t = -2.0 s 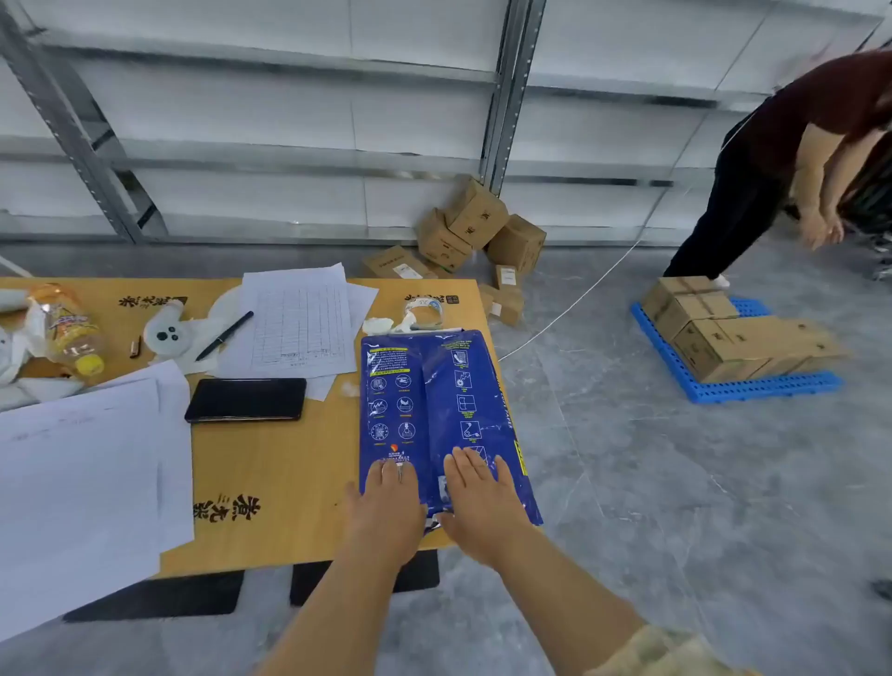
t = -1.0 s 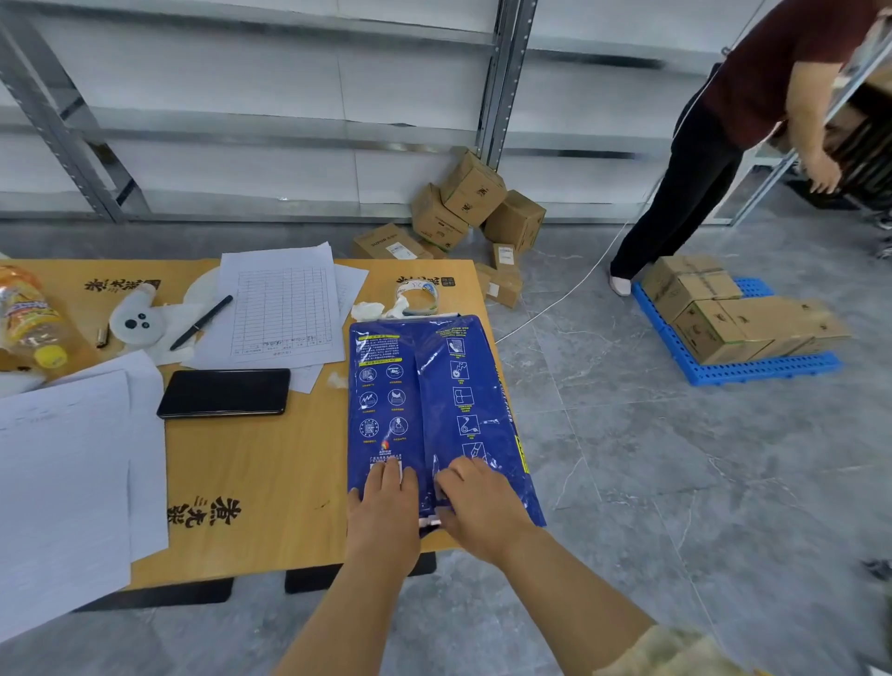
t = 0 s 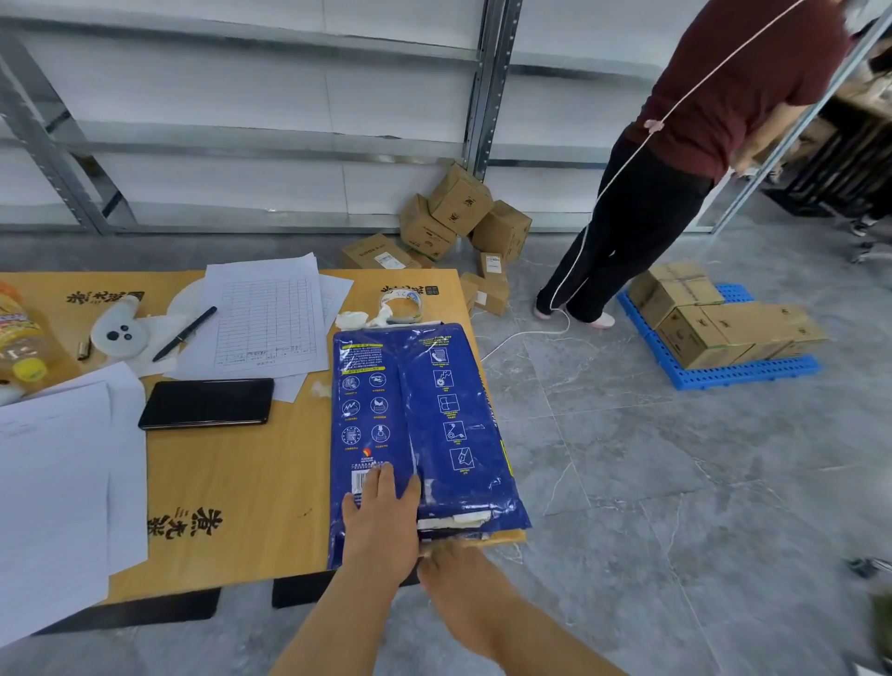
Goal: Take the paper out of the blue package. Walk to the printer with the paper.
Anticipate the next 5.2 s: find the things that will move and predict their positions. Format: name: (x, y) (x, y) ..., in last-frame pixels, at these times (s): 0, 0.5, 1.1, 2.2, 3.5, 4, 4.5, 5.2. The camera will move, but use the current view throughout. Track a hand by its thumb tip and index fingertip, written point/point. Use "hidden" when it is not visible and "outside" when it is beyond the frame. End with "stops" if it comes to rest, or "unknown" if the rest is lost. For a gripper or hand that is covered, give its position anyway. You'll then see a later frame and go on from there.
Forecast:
blue paper package: (414, 429) (412, 430) (412, 419) (411, 409) (415, 395) stops
stack of white paper sheets: hidden hidden (428, 462) (428, 462) (426, 471) (442, 515) outside outside
left hand: (416, 519)/(413, 466) (469, 481)/(469, 432) (384, 505)/(385, 461) (337, 574)/(350, 512) (355, 540)/(348, 544) unknown
right hand: (450, 603)/(442, 578) (470, 483)/(472, 448) (490, 466)/(487, 431) (516, 470)/(505, 474) (523, 527)/(511, 515) (564, 570)/(553, 564) outside outside

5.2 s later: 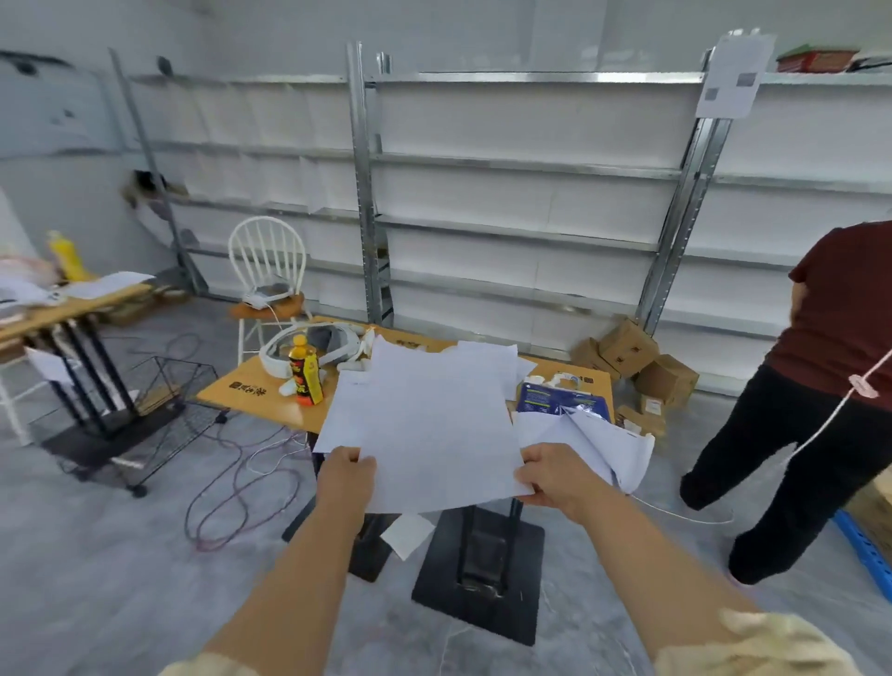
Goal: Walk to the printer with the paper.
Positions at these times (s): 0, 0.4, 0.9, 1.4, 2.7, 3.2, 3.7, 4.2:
stack of white paper sheets: (439, 422) (346, 440) (175, 494) outside outside outside outside outside
left hand: (363, 461)/(370, 465) (267, 508)/(279, 505) (67, 605)/(79, 609) outside outside outside outside unknown
right hand: (522, 476)/(509, 472) (443, 471)/(430, 464) (304, 494)/(283, 493) (39, 527)/(2, 532) outside outside outside outside

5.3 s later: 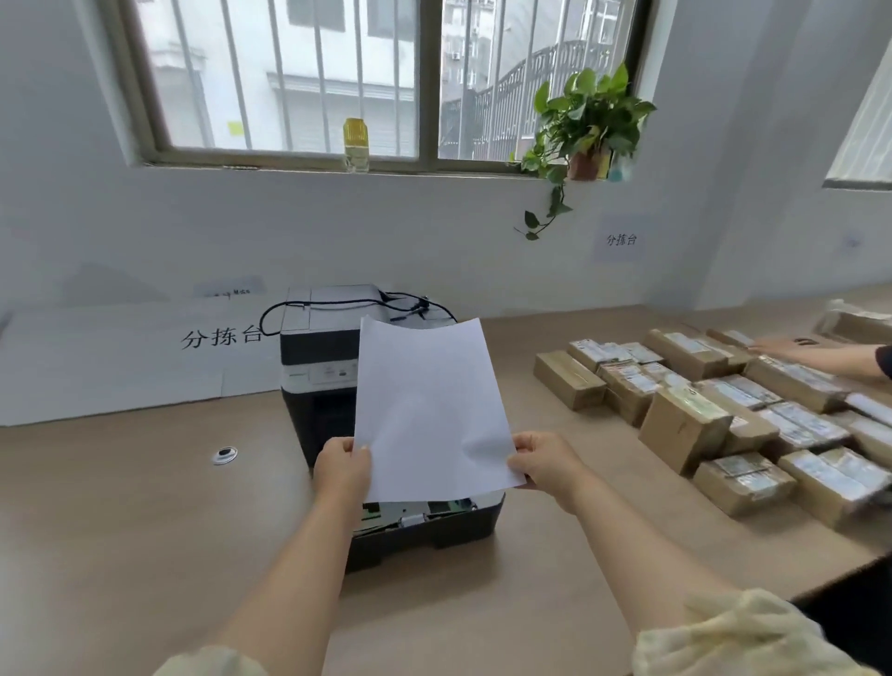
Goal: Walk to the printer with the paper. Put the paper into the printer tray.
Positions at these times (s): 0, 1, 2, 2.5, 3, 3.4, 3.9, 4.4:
stack of white paper sheets: (431, 410) (414, 431) hidden hidden hidden (405, 502) (411, 497) (412, 479)
left hand: (361, 444)/(364, 444) (363, 502)/(365, 484) unknown
right hand: (520, 468)/(493, 454) (480, 476)/(471, 465) unknown

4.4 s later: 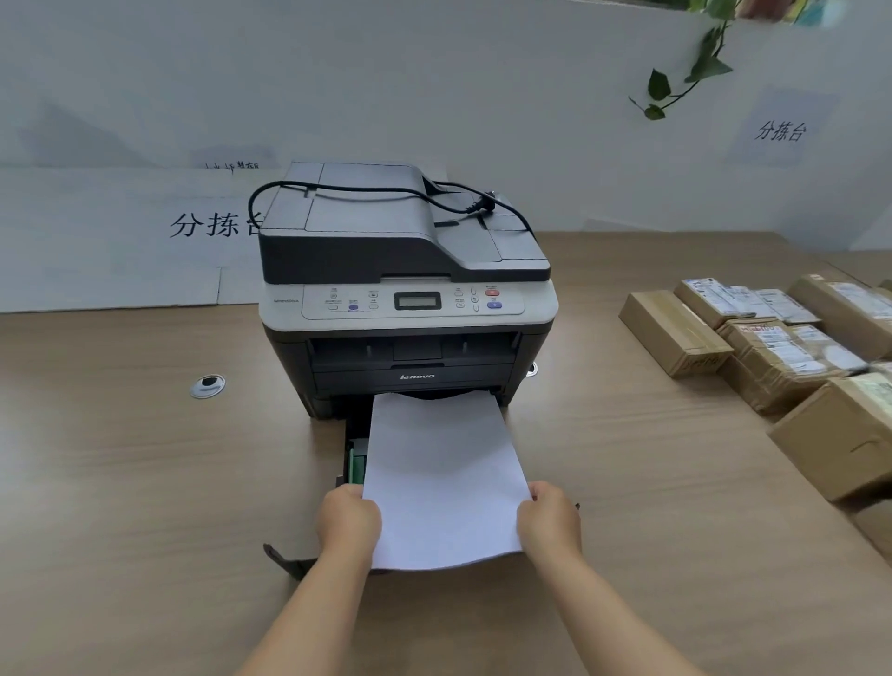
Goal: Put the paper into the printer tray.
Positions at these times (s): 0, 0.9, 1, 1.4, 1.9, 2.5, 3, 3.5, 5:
stack of white paper sheets: (443, 475) (430, 456) (430, 455) (428, 451) (427, 449) (425, 447) (426, 448) (426, 448) (423, 434)
black printer paper tray: (354, 474) (354, 474) (354, 474) (354, 474) (354, 474) (354, 474) (354, 474) (354, 474) (423, 458)
left hand: (354, 516)/(379, 505) (356, 473)/(363, 459) (356, 470)/(364, 457) (369, 478)/(359, 453) (373, 486)/(368, 454) (357, 485)/(353, 461) (359, 482)/(345, 459) (360, 481)/(353, 459) (365, 591)/(372, 564)
right hand: (540, 518)/(517, 514) (507, 464)/(499, 452) (504, 459)/(495, 446) (498, 454)/(487, 455) (497, 476)/(493, 439) (509, 473)/(505, 444) (504, 475)/(504, 450) (498, 474)/(495, 461) (473, 509)/(482, 513)

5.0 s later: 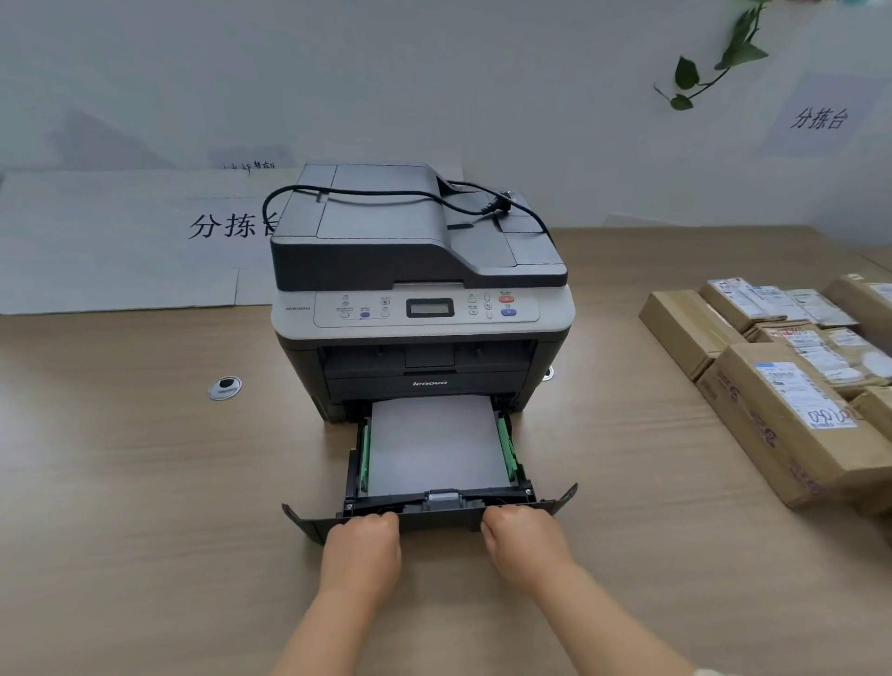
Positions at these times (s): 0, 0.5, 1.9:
stack of white paper sheets: (435, 442) (433, 413) hidden
black printer paper tray: (435, 467) (432, 427) (430, 406)
left hand: (376, 599)/(382, 574) (378, 470)/(385, 468) (379, 411)/(386, 405)
right hand: (485, 521)/(494, 524) (486, 482)/(491, 480) (487, 405)/(473, 401)

